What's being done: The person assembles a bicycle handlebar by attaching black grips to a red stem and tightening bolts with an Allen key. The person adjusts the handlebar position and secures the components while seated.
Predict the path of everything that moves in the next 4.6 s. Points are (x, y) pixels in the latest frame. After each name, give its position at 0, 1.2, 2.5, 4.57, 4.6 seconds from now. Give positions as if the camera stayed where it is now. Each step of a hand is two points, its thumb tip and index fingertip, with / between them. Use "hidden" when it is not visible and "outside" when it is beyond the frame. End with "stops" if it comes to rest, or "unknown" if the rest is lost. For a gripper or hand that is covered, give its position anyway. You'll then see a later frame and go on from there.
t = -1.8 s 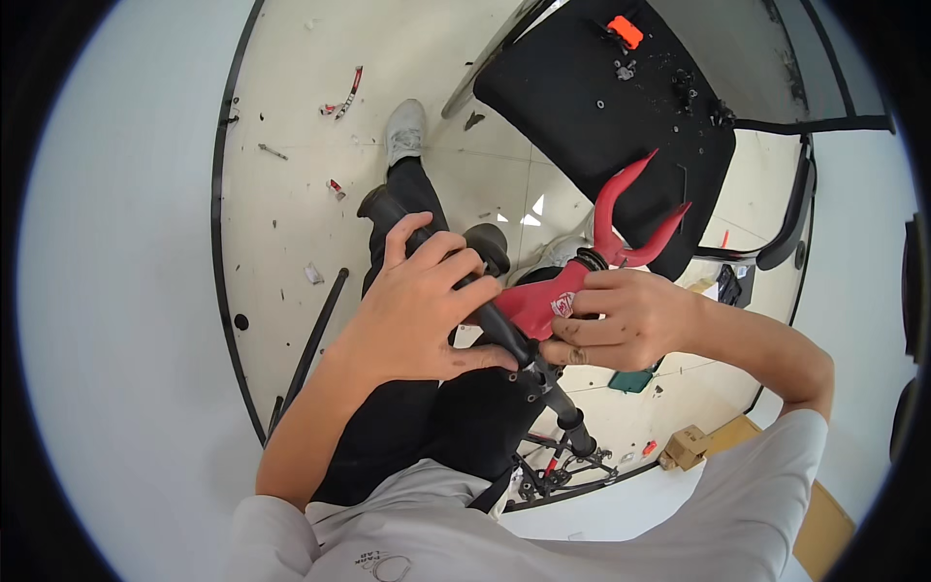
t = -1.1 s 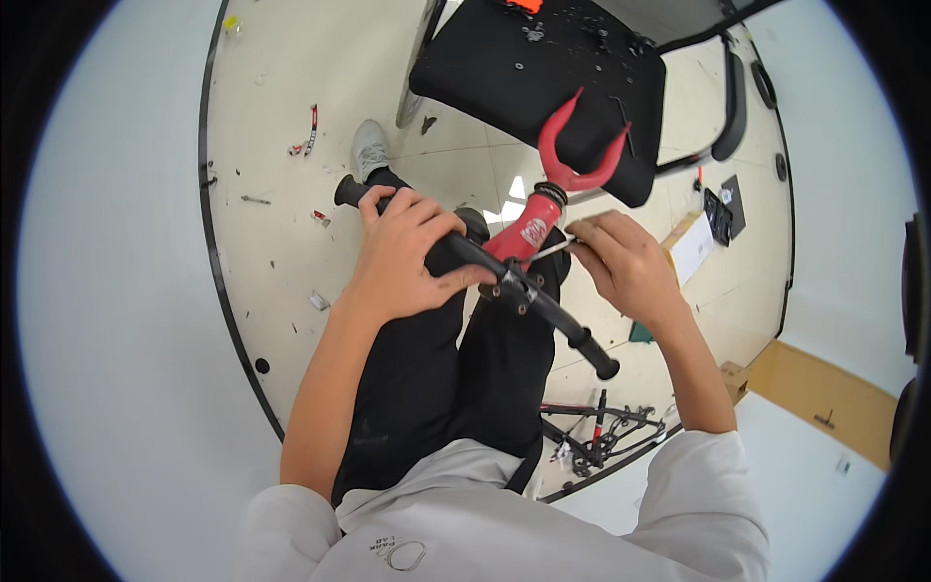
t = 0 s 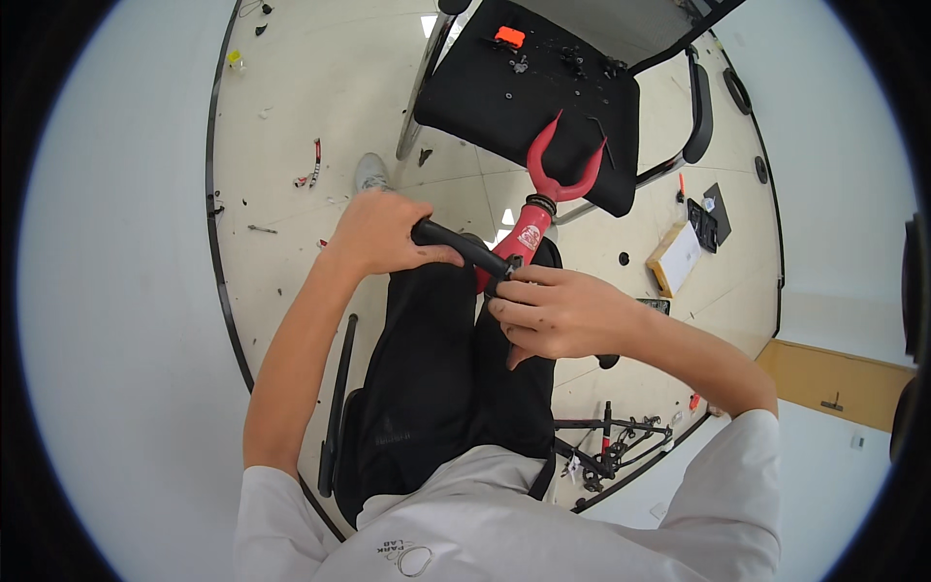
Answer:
red bike frame with fork and black handlebar: (521, 244) (511, 247) (517, 240) (488, 288) (488, 288)
Allen key: (511, 272) (478, 177) (604, 259) hidden hidden
left hand: (458, 264)/(404, 231) (455, 258)/(400, 224) (442, 254)/(398, 227) (425, 322)/(383, 296) (422, 320)/(381, 292)
right hand: (523, 352)/(519, 319) (457, 176)/(472, 182) (600, 190)/(594, 220) (543, 367)/(553, 353) (544, 367)/(555, 353)

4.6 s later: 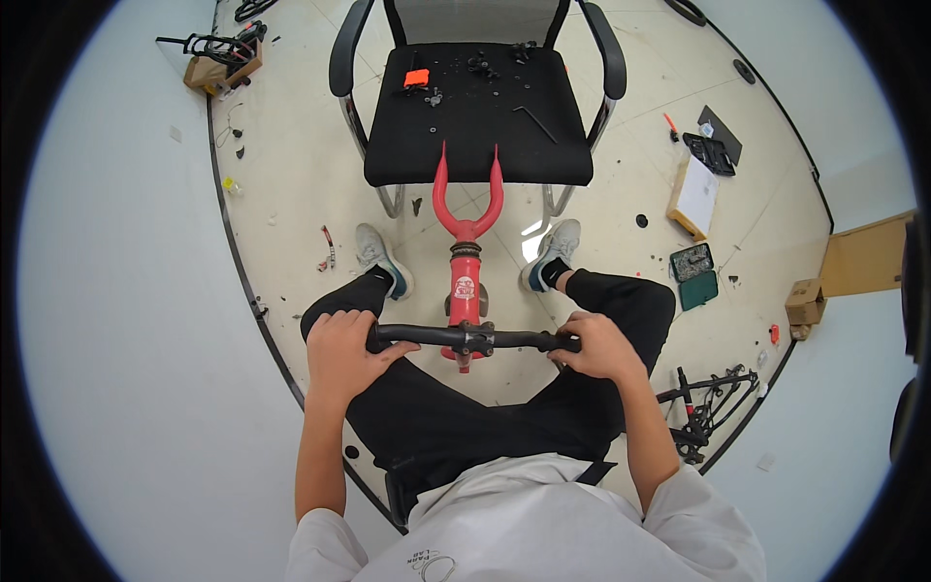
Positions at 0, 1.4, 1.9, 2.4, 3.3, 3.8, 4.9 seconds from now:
Allen key: hidden (490, 301) (483, 304) (483, 304) (482, 307) hidden (422, 305)
left hand: (411, 347)/(369, 334) (417, 348)/(395, 318) (468, 339)/(466, 318) (473, 331)/(474, 320) (475, 330)/(472, 320) (468, 350)/(462, 330) (395, 338)/(390, 326)
right hand: (553, 357)/(562, 340) (491, 249)/(503, 283) (463, 236)/(475, 276) (463, 225)/(468, 259) (444, 233)/(458, 259) (388, 287)/(418, 300) (402, 257)/(429, 281)

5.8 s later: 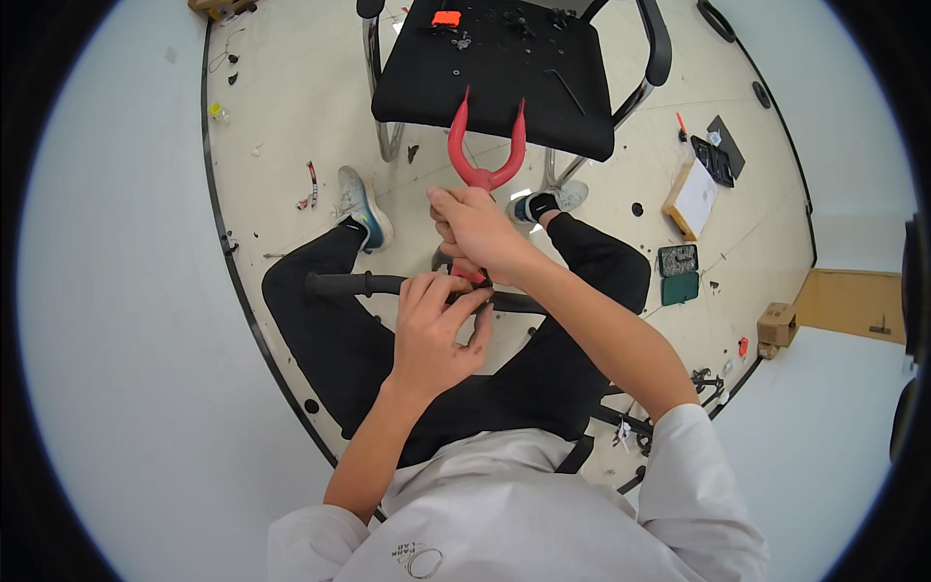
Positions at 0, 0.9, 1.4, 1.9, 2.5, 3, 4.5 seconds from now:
Allen key: hidden (537, 304) (525, 336) (517, 326) (506, 278) (492, 279) (512, 283)
left hand: (481, 312)/(487, 292) (508, 343)/(508, 317) (496, 349)/(504, 342) (498, 324)/(518, 325) (474, 333)/(495, 327) (471, 333)/(492, 329) (487, 300)/(484, 280)
right hand: (430, 186)/(451, 221) (563, 207)/(555, 247) (579, 235)/(567, 278) (524, 336)/(519, 319) (510, 287)/(507, 271) (531, 280)/(505, 279) (525, 291)/(513, 281)

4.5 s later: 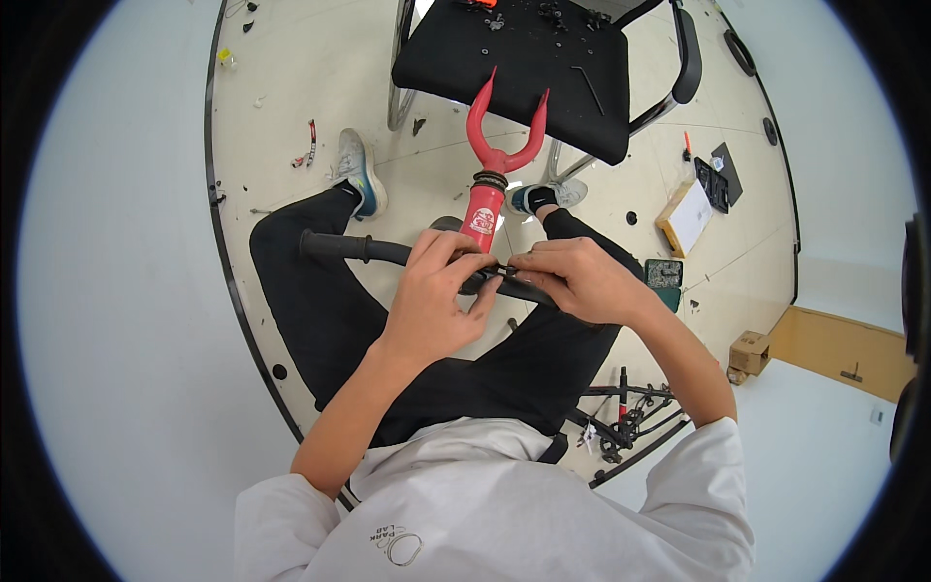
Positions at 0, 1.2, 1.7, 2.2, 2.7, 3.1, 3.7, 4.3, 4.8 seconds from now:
red bike frame with fork and black handlebar: (479, 231) (476, 231) (478, 232) (484, 206) (478, 233) stops
Allen key: (516, 269) (518, 298) (506, 302) (499, 263) (493, 225) (502, 227) (499, 226) (500, 229) (524, 263)
left hand: (489, 283)/(490, 261) (483, 291)/(474, 245) (477, 305)/(451, 263) (456, 287)/(446, 265) (478, 301)/(442, 263) (472, 300)/(433, 264) (488, 303)/(446, 270) (489, 301)/(436, 268) (492, 293)/(436, 269)
right hand: (529, 279)/(517, 267) (558, 353)/(541, 333) (531, 351)/(524, 343) (412, 290)/(405, 273) (465, 172)/(468, 165) (495, 185)/(498, 169) (516, 205)/(497, 167) (514, 223)/(507, 185) (534, 268)/(568, 279)

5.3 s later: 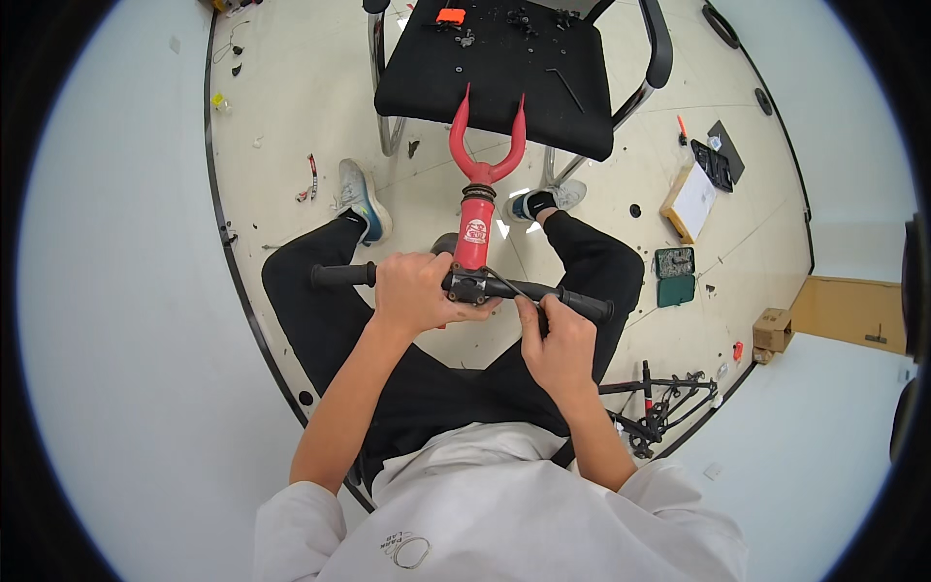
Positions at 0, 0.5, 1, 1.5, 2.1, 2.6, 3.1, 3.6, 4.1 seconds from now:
Allen key: (515, 290) (500, 280) (500, 282) (508, 305) (503, 300) (501, 292) (503, 299) (492, 329) (480, 328)
right hand: (520, 304)/(539, 325) (500, 289)/(522, 299) (505, 290)/(522, 301) (511, 314)/(527, 323) (510, 306)/(535, 305) (512, 298)/(530, 284) (507, 305)/(530, 302) (469, 355)/(491, 361) (467, 349)/(489, 359)

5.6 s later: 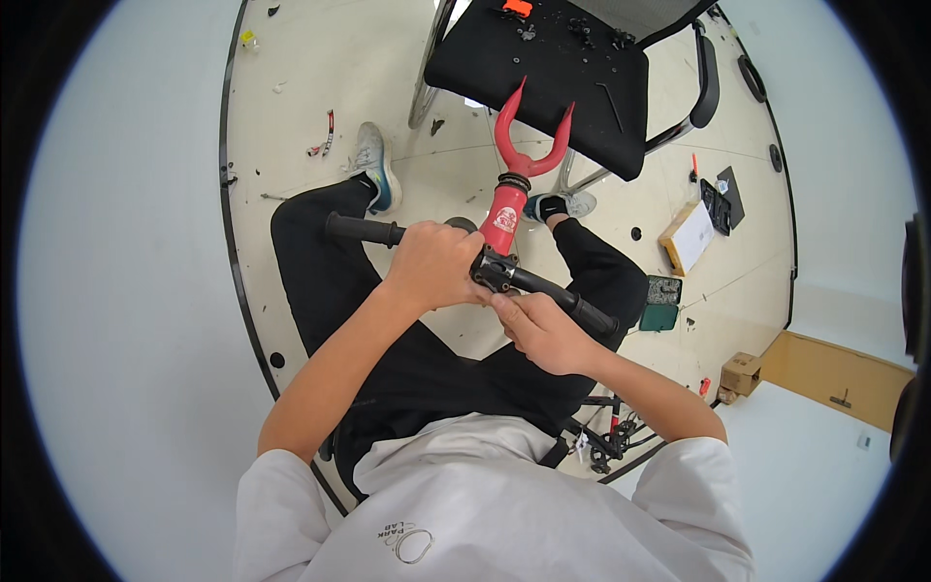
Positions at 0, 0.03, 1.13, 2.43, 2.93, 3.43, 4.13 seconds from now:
red bike frame with fork and black handlebar: (500, 230) (500, 231) (499, 230) (495, 231) (498, 233) (474, 256) (493, 205)
Allen key: (498, 294) (497, 295) (488, 288) (487, 279) (617, 194) (617, 97) (640, 129)
left hand: (488, 288)/(463, 257) (486, 287)/(463, 257) (473, 284)/(459, 259) (464, 284)/(440, 250) (472, 296)/(433, 256) (380, 274)/(370, 250) (389, 201)/(375, 189)
right hand: (495, 296)/(514, 338) (494, 296)/(513, 338) (487, 292)/(511, 334) (468, 281)/(463, 329) (593, 201)/(586, 220) (593, 116)/(606, 107) (551, 279)/(567, 277)

